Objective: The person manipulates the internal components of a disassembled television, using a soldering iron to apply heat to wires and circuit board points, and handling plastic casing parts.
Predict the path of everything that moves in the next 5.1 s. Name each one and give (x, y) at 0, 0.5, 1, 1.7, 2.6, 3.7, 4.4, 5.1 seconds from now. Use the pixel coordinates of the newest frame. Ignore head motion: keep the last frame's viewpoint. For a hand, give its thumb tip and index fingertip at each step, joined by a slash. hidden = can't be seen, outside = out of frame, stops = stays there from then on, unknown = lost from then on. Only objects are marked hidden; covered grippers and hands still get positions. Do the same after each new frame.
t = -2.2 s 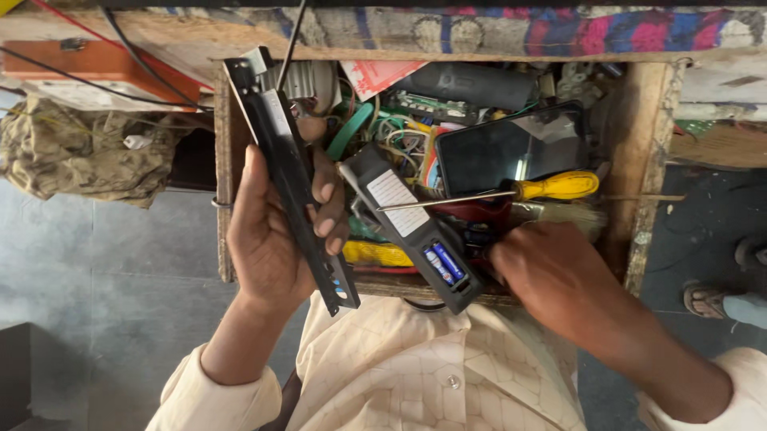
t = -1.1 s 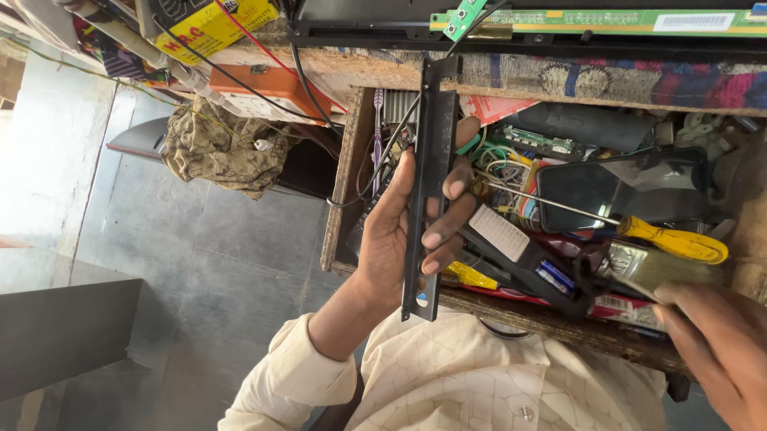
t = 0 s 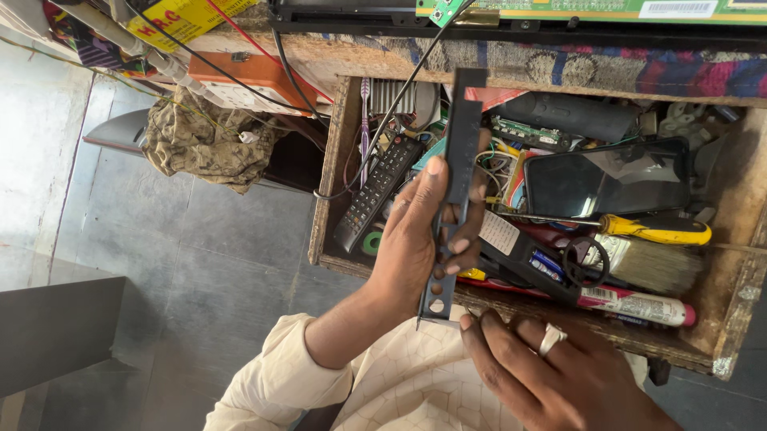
black plastic side panel strip: (454, 194) (470, 202) (496, 201) (565, 201) (565, 195) (579, 198) (634, 174) (668, 180)
metal tweezers: (455, 323) (457, 329) (462, 331) (489, 301) (498, 285) (526, 286) stops
left hand: (432, 162)/(486, 148) (453, 177)/(483, 166) (475, 202)/(493, 170) (474, 248)/(510, 203) (473, 242)/(536, 197) (483, 255)/(544, 207) (503, 246)/(562, 192) (520, 259)/(579, 194)
right hand: (496, 357)/(467, 321) (495, 369)/(471, 332) (467, 343)/(461, 335) (506, 334)/(508, 294) (514, 311)/(509, 294) (539, 289)/(532, 279) (544, 301)/(556, 289) (531, 299)/(547, 286)

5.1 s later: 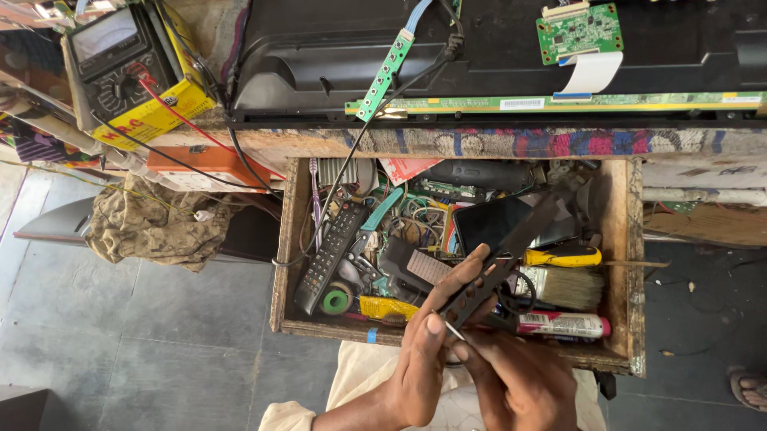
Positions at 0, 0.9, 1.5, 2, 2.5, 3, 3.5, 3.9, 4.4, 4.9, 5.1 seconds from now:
black plastic side panel strip: (518, 245) (473, 237) (398, 226) (492, 306) (467, 313) (479, 315) (449, 272) (420, 328) (395, 341) (403, 345) (405, 339)
metal tweezers: (459, 336) (443, 355) (506, 355) (551, 285) (558, 298) (545, 285) (609, 307) (544, 329) (545, 319) hidden hidden
white and pink tube: (563, 324) (563, 324) (563, 324) (563, 324) (563, 324) (563, 324) (563, 324) (563, 324) (571, 293) (579, 255) (591, 271)
left hand: (429, 313)/(474, 258) (458, 280)/(469, 284) (381, 233)/(420, 257) (466, 323)/(468, 311) (482, 282)/(489, 243) (494, 298)/(505, 252) (442, 284)/(452, 238) (426, 331)/(430, 313) (427, 331)/(388, 327) (432, 331)/(404, 324) (431, 332)/(404, 322)
right hand: (460, 348)/(472, 336) (470, 396)/(447, 353) (494, 364)/(502, 345) (530, 297)/(525, 299) (559, 313)/(558, 285) (556, 307)/(561, 282) (615, 304)/(611, 295) (557, 347)/(554, 323) (567, 336)/(554, 309) (565, 269)/(573, 241) (583, 279)/(587, 255)

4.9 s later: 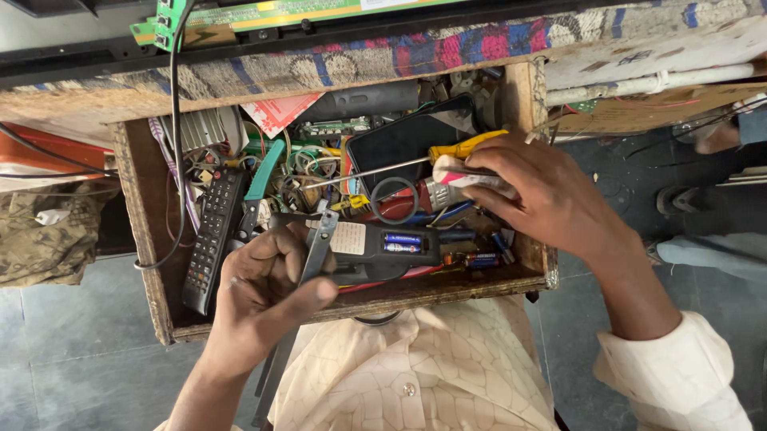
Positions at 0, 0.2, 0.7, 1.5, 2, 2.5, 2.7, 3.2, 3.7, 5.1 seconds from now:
black plastic side panel strip: (297, 311) (301, 303) (315, 286) (325, 286) (359, 290) (357, 303) (370, 322) (380, 314) (381, 315) (337, 297)
orange-handled blade: hidden hidden hidden (556, 203) (464, 232) (458, 276) (452, 266) (435, 284) (422, 292) (477, 250)
white and pink tube: (477, 180) (487, 199) (476, 277) stops
left hand: (330, 288)/(297, 287) (331, 288)/(298, 284) (361, 276)/(317, 208) (347, 259)/(338, 204) (411, 280)/(396, 225) (406, 277)/(387, 232) (425, 303)/(410, 251) (421, 305)/(409, 264) (415, 313)/(415, 274) (323, 225)/(364, 232)
right hand: (469, 195)/(475, 163) (485, 203)/(488, 177) (496, 219)/(511, 200) (550, 203)/(561, 187) (485, 261)/(492, 250) (469, 299)/(459, 268) (461, 289)/(460, 250) (443, 300)/(435, 262) (445, 306)/(423, 279) (487, 269)/(478, 238)

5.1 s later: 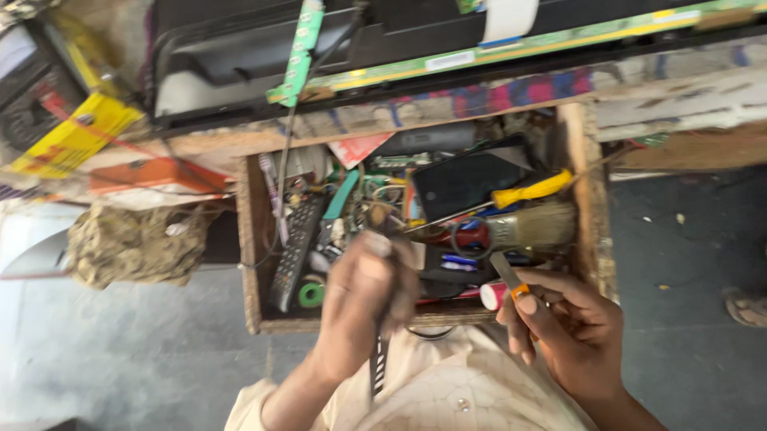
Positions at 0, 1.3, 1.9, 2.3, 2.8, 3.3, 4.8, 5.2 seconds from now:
black plastic side panel strip: (383, 314) (349, 224) (354, 208) (374, 211) (308, 189) (341, 203) (287, 224) (279, 226)
orange-handled blade: (516, 286) (439, 283) (433, 332) (429, 338) (409, 373) (430, 328) (400, 324) (399, 323)
left hand: (372, 255)/(407, 264) (342, 214)/(351, 184) (339, 193)/(367, 168) (374, 197)/(386, 192) (299, 178)/(320, 176) (335, 181)/(346, 187) (240, 190)/(299, 148) (211, 221)/(286, 157)
right hand: (527, 304)/(517, 275) (432, 298)/(421, 292) (417, 323)/(414, 294) (414, 335)/(409, 309) (414, 382)/(399, 358) (416, 328)/(409, 308) (393, 348)/(393, 332) (394, 345)/(395, 329)

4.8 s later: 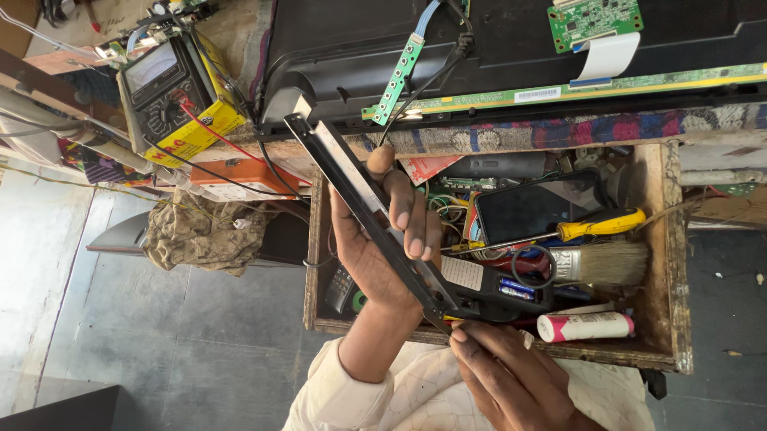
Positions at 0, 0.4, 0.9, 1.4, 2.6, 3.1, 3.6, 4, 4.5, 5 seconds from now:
black plastic side panel strip: (369, 218) (364, 219) (367, 214) (355, 221) (367, 214) (366, 220) (438, 276) (436, 323) (413, 332) (377, 301)
orange-handled blade: (465, 327) (464, 326) (466, 328) (461, 342) (466, 318) (468, 313) (635, 270) (594, 277) (556, 327) (505, 339)
left hand: (330, 185)/(388, 148) (305, 210)/(378, 156) (318, 216)/(405, 182) (302, 213)/(392, 183) (321, 221)/(409, 184) (317, 215)/(409, 178) (434, 246)/(478, 176) (451, 283)/(520, 276) (423, 305)/(464, 308) (418, 326)/(416, 314)
right hand: (455, 350)/(458, 334) (457, 348)/(461, 331) (456, 333)/(463, 325) (459, 354)/(467, 341) (454, 326)/(464, 324) (458, 327)/(467, 321) (606, 259)/(614, 231) (567, 285)/(558, 262) (534, 336)/(531, 317) (486, 341)/(480, 325)

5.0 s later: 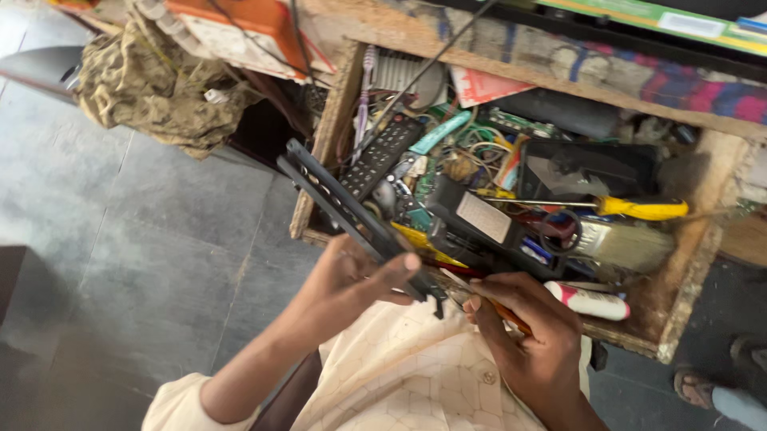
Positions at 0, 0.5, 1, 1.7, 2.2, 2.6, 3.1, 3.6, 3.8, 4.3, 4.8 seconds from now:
black plastic side panel strip: (362, 225) (268, 220) (265, 221) (263, 214) (262, 209) (265, 211) (263, 213) (255, 207) (261, 207) (267, 202) (266, 209)
orange-handled blade: (497, 306) (423, 280) (365, 254) (357, 248) (358, 244) (379, 253) (368, 252) (350, 247) (370, 251) (372, 249) (410, 229)
left hand: (405, 266)/(401, 252) (295, 226)/(291, 217) (303, 227)/(297, 229) (304, 222)/(301, 219) (304, 221)/(296, 214) (304, 220)/(297, 213) (305, 225)/(298, 220) (299, 221)/(292, 213) (299, 220)/(290, 211) (308, 216)/(298, 213) (301, 213)/(288, 207)
right hand: (474, 302)/(474, 285) (401, 269)/(396, 253) (376, 258)/(353, 240) (362, 251)/(345, 239) (365, 250)/(349, 236) (375, 251)/(371, 250) (371, 252)/(354, 240) (357, 256)/(353, 250) (369, 249)/(365, 243) (369, 245)/(363, 239) (411, 240)/(400, 210)

